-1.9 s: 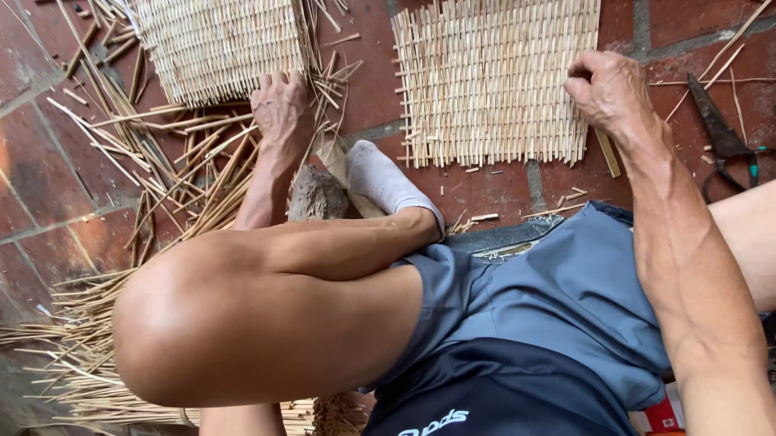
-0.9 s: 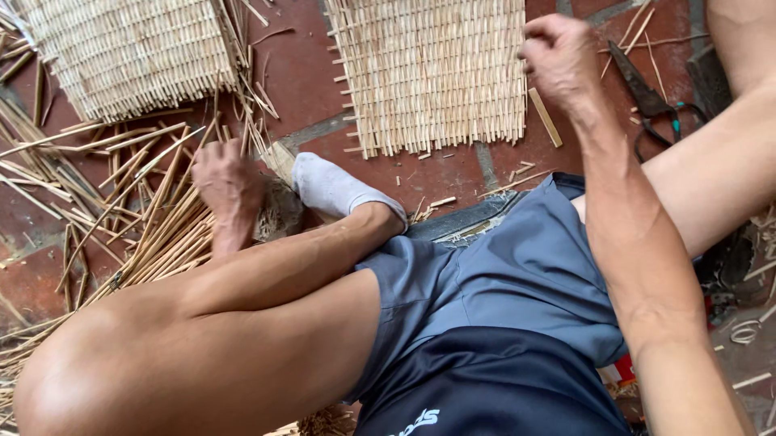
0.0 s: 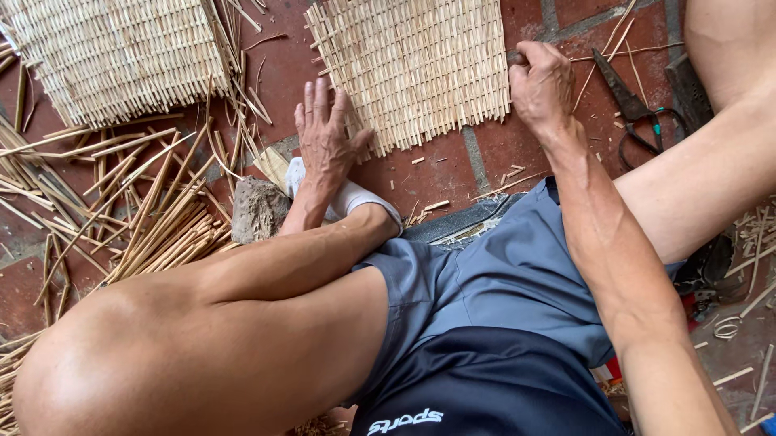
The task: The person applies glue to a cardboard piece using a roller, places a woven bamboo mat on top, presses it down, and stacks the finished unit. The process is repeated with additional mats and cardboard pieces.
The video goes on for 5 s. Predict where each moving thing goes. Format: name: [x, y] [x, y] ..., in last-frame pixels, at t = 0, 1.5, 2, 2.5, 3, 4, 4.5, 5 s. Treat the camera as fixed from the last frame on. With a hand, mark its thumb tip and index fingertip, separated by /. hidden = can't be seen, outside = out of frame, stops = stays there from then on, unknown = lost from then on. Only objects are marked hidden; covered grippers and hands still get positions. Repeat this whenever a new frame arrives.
woven bamboo mat: [412, 67] [410, 59] [411, 54] [413, 56] [413, 51] stops
left hand: [373, 132]/[344, 86] [441, 86]/[445, 48] [460, 130]/[437, 51] [458, 104]/[435, 50] [464, 115]/[439, 48] [391, 137]/[368, 93] [385, 133]/[360, 97] [383, 138]/[362, 105]
right hand: [524, 61]/[515, 52] [460, 114]/[465, 124] [461, 157]/[462, 150] [450, 157]/[448, 142] [452, 144]/[452, 135] unknown

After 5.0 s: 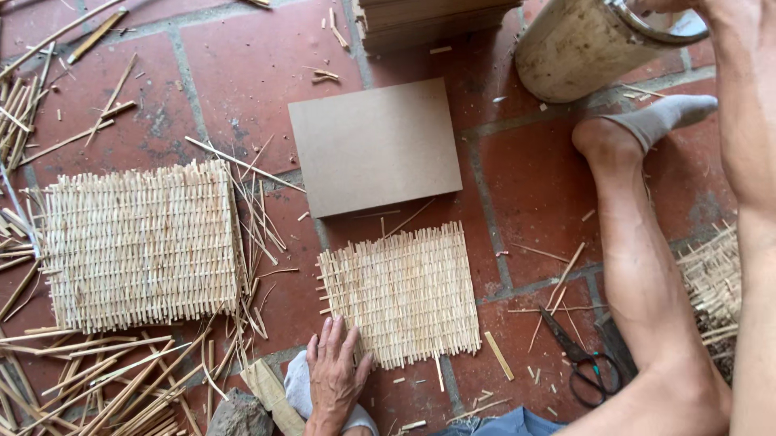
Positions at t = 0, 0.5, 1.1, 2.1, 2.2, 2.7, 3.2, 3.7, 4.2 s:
paint roller with black handle: [637, 6] [672, 13] [700, 38] [606, 47] [512, 74] [470, 138] [381, 128] [383, 101] [494, 110]
right hand: [616, 56]/[623, 56] [743, 54]/[732, 49] [691, 95]/[707, 80] [614, 100]/[612, 95] [547, 127]/[548, 113] [507, 159]/[507, 136] [439, 129]/[428, 115] [441, 102]/[431, 89] [535, 137]/[533, 115]

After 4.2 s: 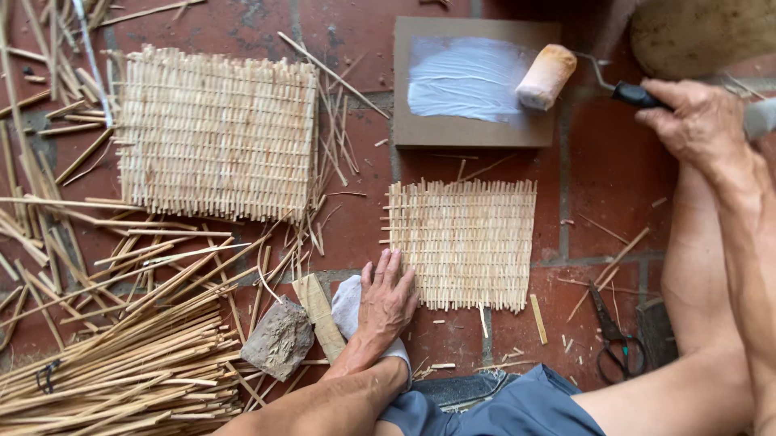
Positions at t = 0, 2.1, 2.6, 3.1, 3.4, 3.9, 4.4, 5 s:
paint roller with black handle: [600, 80] hidden hidden [600, 23] [585, 61] [566, 88] [525, 118] [443, 82]

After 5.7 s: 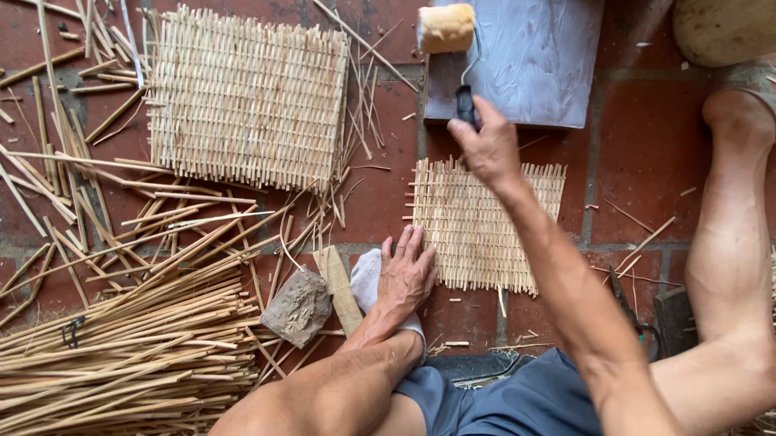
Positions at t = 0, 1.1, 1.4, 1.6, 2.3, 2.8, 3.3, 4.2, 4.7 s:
paint roller with black handle: [466, 70] [496, 21] [544, 4] [628, 6] [645, 16] [611, 152] outside hidden hidden
brown cardboard sheet: [514, 61] [514, 61] [514, 61] [514, 61] [514, 61] [514, 61] [514, 61] [514, 61] [506, 74]
left hand: [436, 266]/[433, 244] [430, 273]/[429, 251] [432, 271]/[430, 251] [434, 271]/[432, 250] [429, 275]/[428, 254] [424, 269]/[421, 251] [421, 278]/[420, 246] [405, 25]/[394, 73] [396, 9]/[417, 43]
right hand: [455, 120]/[460, 122] [533, 39]/[536, 19] [620, 21]/[626, 0] [657, 22]/[670, 1] [711, 55]/[728, 34] [603, 197]/[602, 194] outside [604, 80]/[596, 57] [600, 77]/[584, 62]

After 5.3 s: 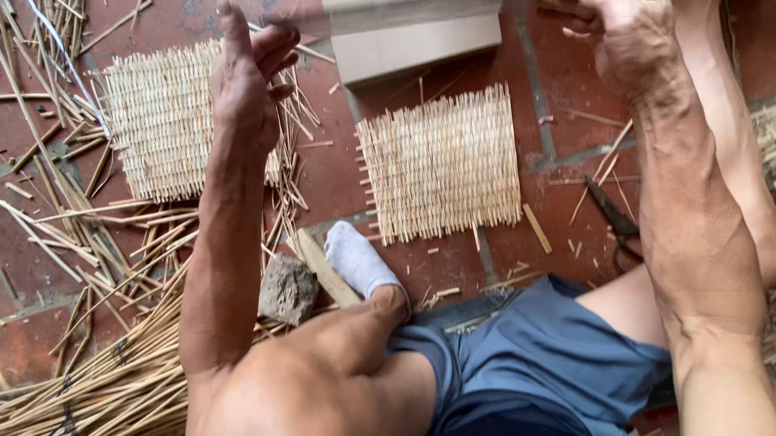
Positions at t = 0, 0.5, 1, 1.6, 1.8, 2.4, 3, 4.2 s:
brown cardboard sheet: [406, 10] [446, 172] [440, 171] [442, 172] [444, 173] [445, 168] [446, 169] [438, 179]
left hand: [223, 20]/[282, 30] [359, 201]/[350, 178] [363, 197]/[359, 177] [366, 197]/[370, 173] [368, 194]/[371, 175] [369, 193]/[373, 175] [371, 191]/[377, 179] [376, 214]/[374, 196]
right hand: outside/[556, 14] [545, 159]/[534, 142] [523, 166]/[519, 152] [536, 179]/[520, 143] [540, 178]/[523, 146] [537, 179]/[522, 143] [536, 185]/[523, 145] [530, 193]/[518, 173]

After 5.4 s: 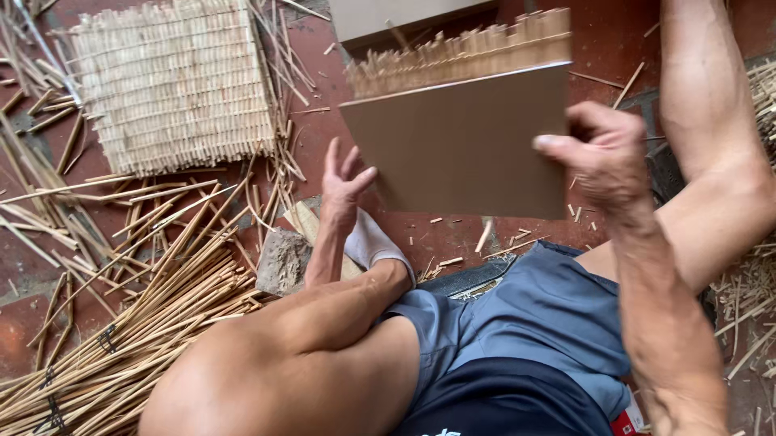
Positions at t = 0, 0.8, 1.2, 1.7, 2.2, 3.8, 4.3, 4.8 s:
woven bamboo mat: [461, 103] [690, 89] outside hidden outside outside outside outside
brown cardboard sheet: [461, 145] [667, 142] outside hidden hidden hidden hidden hidden
left hand: [372, 173]/[338, 140] [448, 148]/[459, 122] [600, 11]/outside unknown
right hand: [545, 140]/[546, 131] outside outside outside outside outside outside outside

